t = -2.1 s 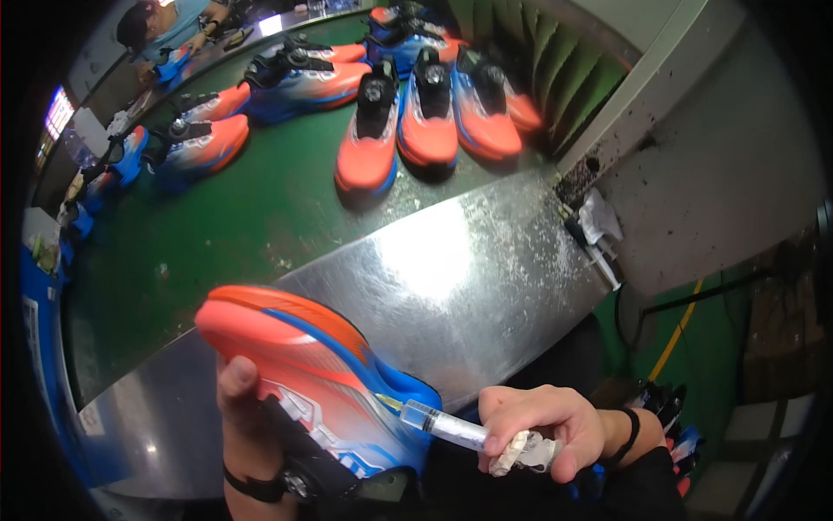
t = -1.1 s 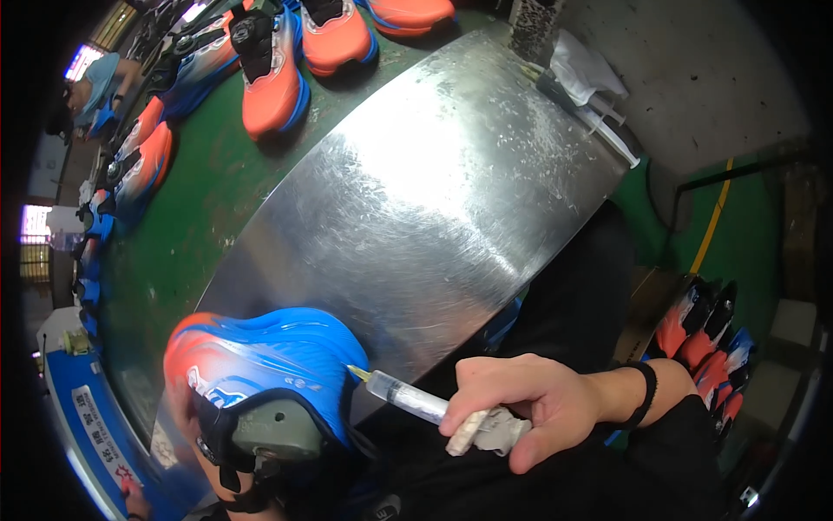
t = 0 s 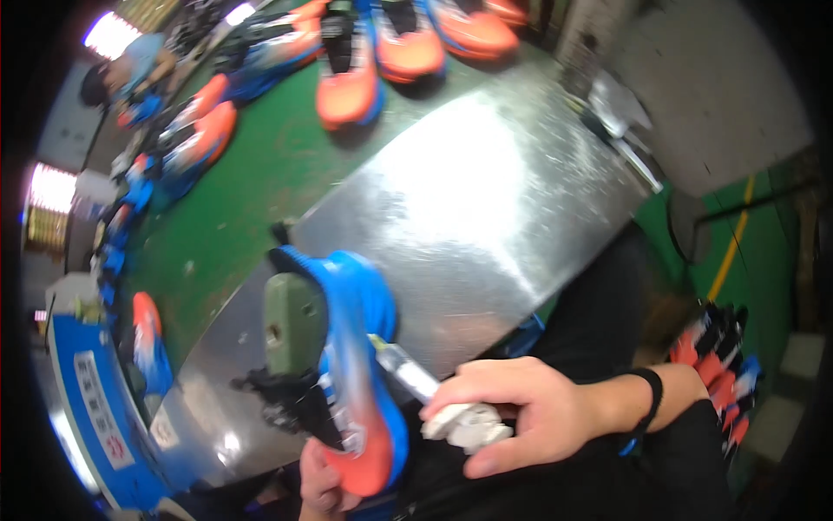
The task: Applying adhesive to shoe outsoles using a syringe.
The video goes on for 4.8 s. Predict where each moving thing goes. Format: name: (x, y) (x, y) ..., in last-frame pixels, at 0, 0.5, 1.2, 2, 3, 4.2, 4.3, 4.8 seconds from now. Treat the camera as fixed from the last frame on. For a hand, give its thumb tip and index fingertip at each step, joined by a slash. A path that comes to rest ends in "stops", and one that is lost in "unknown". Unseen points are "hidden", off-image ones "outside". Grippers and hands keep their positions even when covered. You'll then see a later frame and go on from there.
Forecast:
clear syringe with white rag wad: (414, 378) (464, 455) (576, 442) (550, 419) (577, 398) (516, 185) (517, 173) (526, 176)
coral and blue sneaker: (336, 371) (340, 369) (376, 352) (379, 321) (369, 333) (323, 98) stops
left hand: (336, 473)/(351, 415) (384, 467)/(396, 389) (449, 394)/(463, 330) (430, 350)/(470, 307) (418, 386)/(454, 350) (274, 173)/(285, 177) (237, 212)/(249, 209) (148, 395)/(163, 389)
right hand: (473, 472)/(436, 413) outside/(486, 483) outside/(594, 501) (554, 500)/(548, 471) (562, 461)/(566, 447) (522, 278)/(512, 212) (524, 272)/(517, 208) (525, 265)/(526, 197)

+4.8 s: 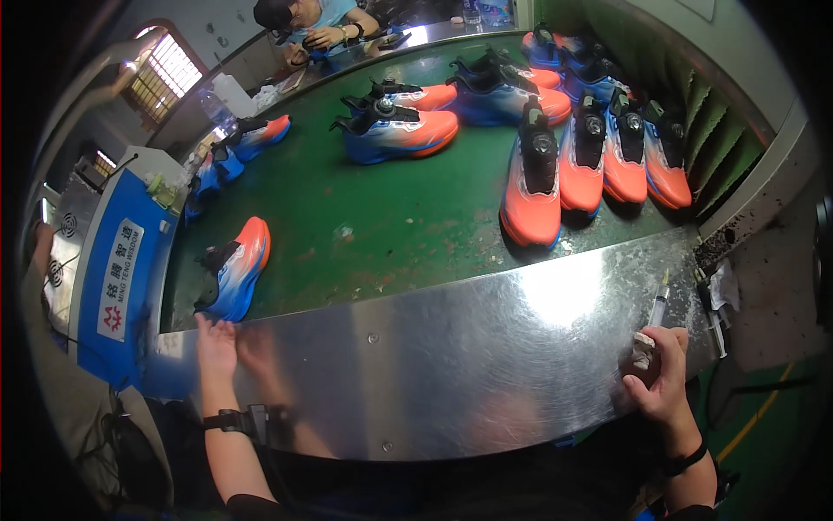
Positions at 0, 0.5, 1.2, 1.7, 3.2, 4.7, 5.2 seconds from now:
clear syringe with white rag wad: (655, 319) (653, 317) (647, 321) (678, 360) (567, 478) (588, 424) (589, 447)
coral and blue sneaker: (237, 271) (237, 271) (449, 339) (402, 315) (499, 409) (479, 391) (464, 385)
left hand: (199, 313)/(215, 316) (189, 297)/(198, 306) (426, 431)/(427, 433) (361, 269)/(371, 271) (493, 440)/(483, 348) (456, 380)/(452, 301) (418, 313)/(452, 296)
right hand: (627, 380)/(648, 333) (624, 378)/(646, 333) (620, 374)/(640, 336) (653, 396)/(670, 364) outside/(603, 515) (656, 503)/(604, 451) (647, 501)/(600, 470)

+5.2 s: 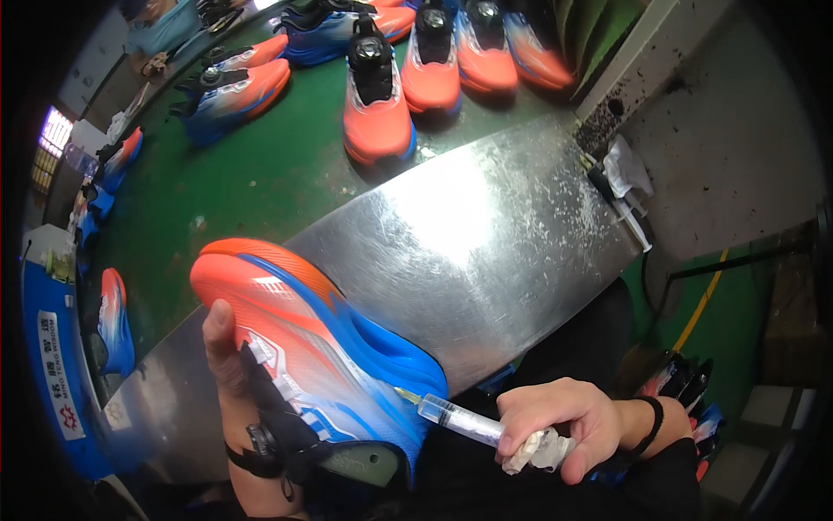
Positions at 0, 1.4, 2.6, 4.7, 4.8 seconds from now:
clear syringe with white rag wad: (469, 423) (431, 407) (433, 449) (566, 466) (566, 466)
coral and blue sneaker: (319, 365) (329, 407) (318, 420) (405, 395) (406, 394)
left hand: (212, 306)/(259, 271) (300, 488)/(307, 458) (346, 492)/(358, 443) (455, 424)/(472, 365) (456, 420)/(473, 364)
right hand: (581, 485)/(498, 448) (467, 477)/(440, 432) (487, 513)/(450, 450) outside/(582, 513) outside/(579, 513)

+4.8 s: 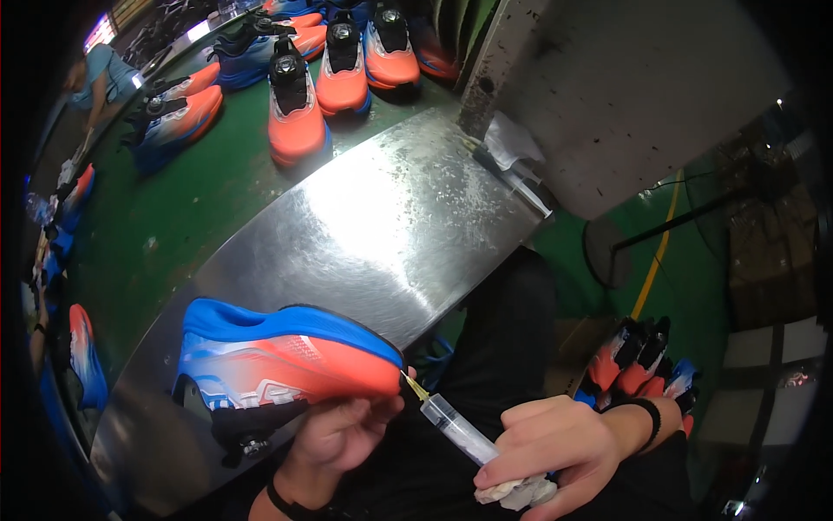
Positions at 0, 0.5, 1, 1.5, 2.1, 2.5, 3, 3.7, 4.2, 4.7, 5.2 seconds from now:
clear syringe with white rag wad: (463, 434) (452, 440) (430, 439) (424, 288) (407, 218) (410, 217) (407, 218) (411, 215) (409, 219) (438, 232) (460, 226)
coral and blue sneaker: (286, 367) (283, 353) (265, 348) (253, 391) (228, 144) (252, 122) stops
coral and blue sneaker: (86, 357) (86, 357) (86, 357) (86, 357) (86, 357) (86, 357) (86, 357) (88, 350) (177, 353) (234, 343) (228, 339)
left hand: (360, 402)/(375, 349) (359, 385)/(376, 345) (324, 377)/(380, 353) (295, 480)/(299, 424) (211, 218)/(222, 197) (190, 206)/(200, 209) (94, 410)/(101, 398) (79, 379)/(88, 384) (176, 431)/(207, 440) (148, 345)/(150, 350) (160, 302)/(164, 295)
right hand: outside/(486, 484) outside/(465, 487) (445, 481)/(433, 466) (435, 368)/(426, 314) (405, 307)/(400, 239) (408, 307)/(400, 243) (399, 299)/(398, 240) (404, 296)/(401, 235) (407, 296)/(403, 239) (432, 303)/(431, 252) (461, 283)/(461, 225)

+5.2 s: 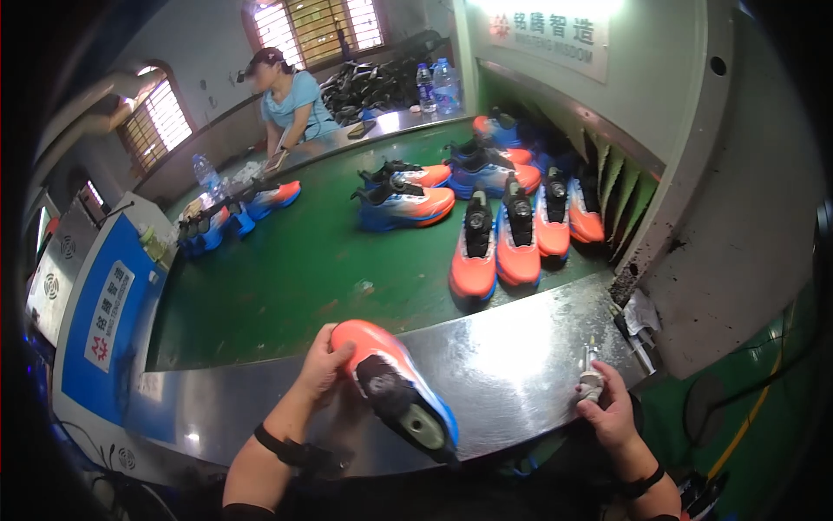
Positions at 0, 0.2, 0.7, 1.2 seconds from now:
clear syringe with white rag wad: (591, 369) (586, 382) (503, 390) (392, 422)
coral and blue sneaker: (394, 388) (407, 399) (398, 416) (406, 428)
left hand: (355, 340)/(356, 336) (371, 350)/(367, 320) (365, 390)/(359, 342) (380, 431)/(361, 373)
right hand: (579, 407)/(591, 367) (580, 413)/(588, 376) (545, 477)/(521, 403) (489, 491)/(417, 446)

